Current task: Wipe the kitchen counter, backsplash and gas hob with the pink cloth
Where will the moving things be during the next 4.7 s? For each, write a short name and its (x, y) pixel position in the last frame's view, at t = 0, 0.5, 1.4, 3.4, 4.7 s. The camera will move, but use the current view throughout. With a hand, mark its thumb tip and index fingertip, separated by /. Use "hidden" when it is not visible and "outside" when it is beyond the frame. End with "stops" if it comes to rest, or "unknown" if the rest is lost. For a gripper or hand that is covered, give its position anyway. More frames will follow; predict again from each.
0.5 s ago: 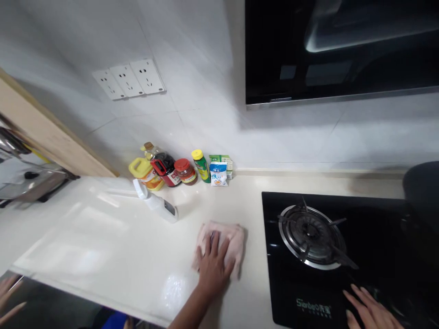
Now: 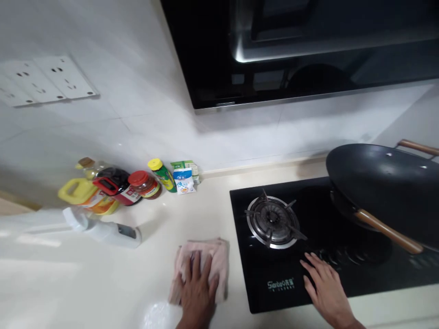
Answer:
pink cloth: (201, 265) (235, 239) (263, 266) (322, 226) (298, 183)
left hand: (210, 275)/(210, 256) (252, 257)/(246, 240) (223, 256)/(222, 244) (231, 264)/(227, 250) (231, 268)/(228, 254)
right hand: (304, 276)/(300, 263) (305, 272)/(299, 259) (270, 285)/(269, 269) (332, 235)/(330, 236) (288, 186)/(289, 180)

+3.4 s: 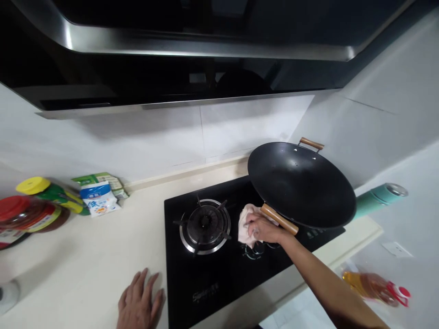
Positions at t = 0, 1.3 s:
pink cloth: (249, 225) (235, 185)
right hand: (256, 231)/(254, 233) (227, 189)/(229, 183)

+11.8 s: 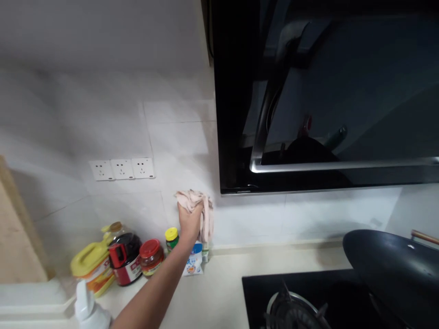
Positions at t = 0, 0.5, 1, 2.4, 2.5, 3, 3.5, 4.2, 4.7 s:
pink cloth: (197, 209) (239, 298) (234, 303) (314, 267) (319, 265) (262, 281) (250, 291) (289, 269) (314, 286)
left hand: (203, 199)/(192, 194) (239, 313)/(240, 281) outside outside outside outside stops

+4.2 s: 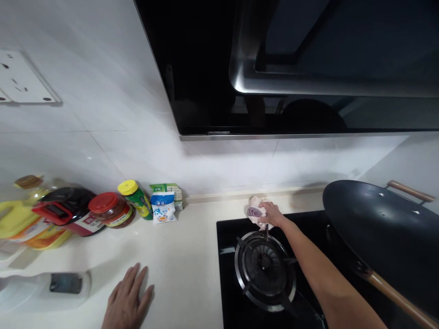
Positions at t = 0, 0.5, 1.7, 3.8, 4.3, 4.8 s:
pink cloth: (259, 213) (278, 225) (313, 267) hidden (214, 265) (219, 241)
right hand: (260, 221)/(259, 208) (277, 232)/(277, 219) (308, 264)/(313, 253) unknown

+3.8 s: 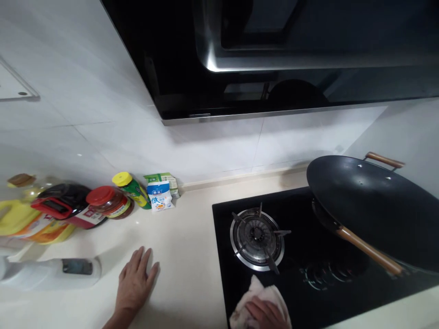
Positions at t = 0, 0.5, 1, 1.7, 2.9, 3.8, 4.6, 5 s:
pink cloth: hidden (211, 242) (215, 222) (287, 296) (254, 315) (361, 317) outside (382, 314)
left hand: (152, 265)/(148, 251) (151, 266)/(149, 252) (152, 266)/(149, 252) (154, 263)/(150, 250) (191, 302)/(193, 279) (193, 306)/(193, 282) (194, 322)/(194, 297) outside/(196, 308)

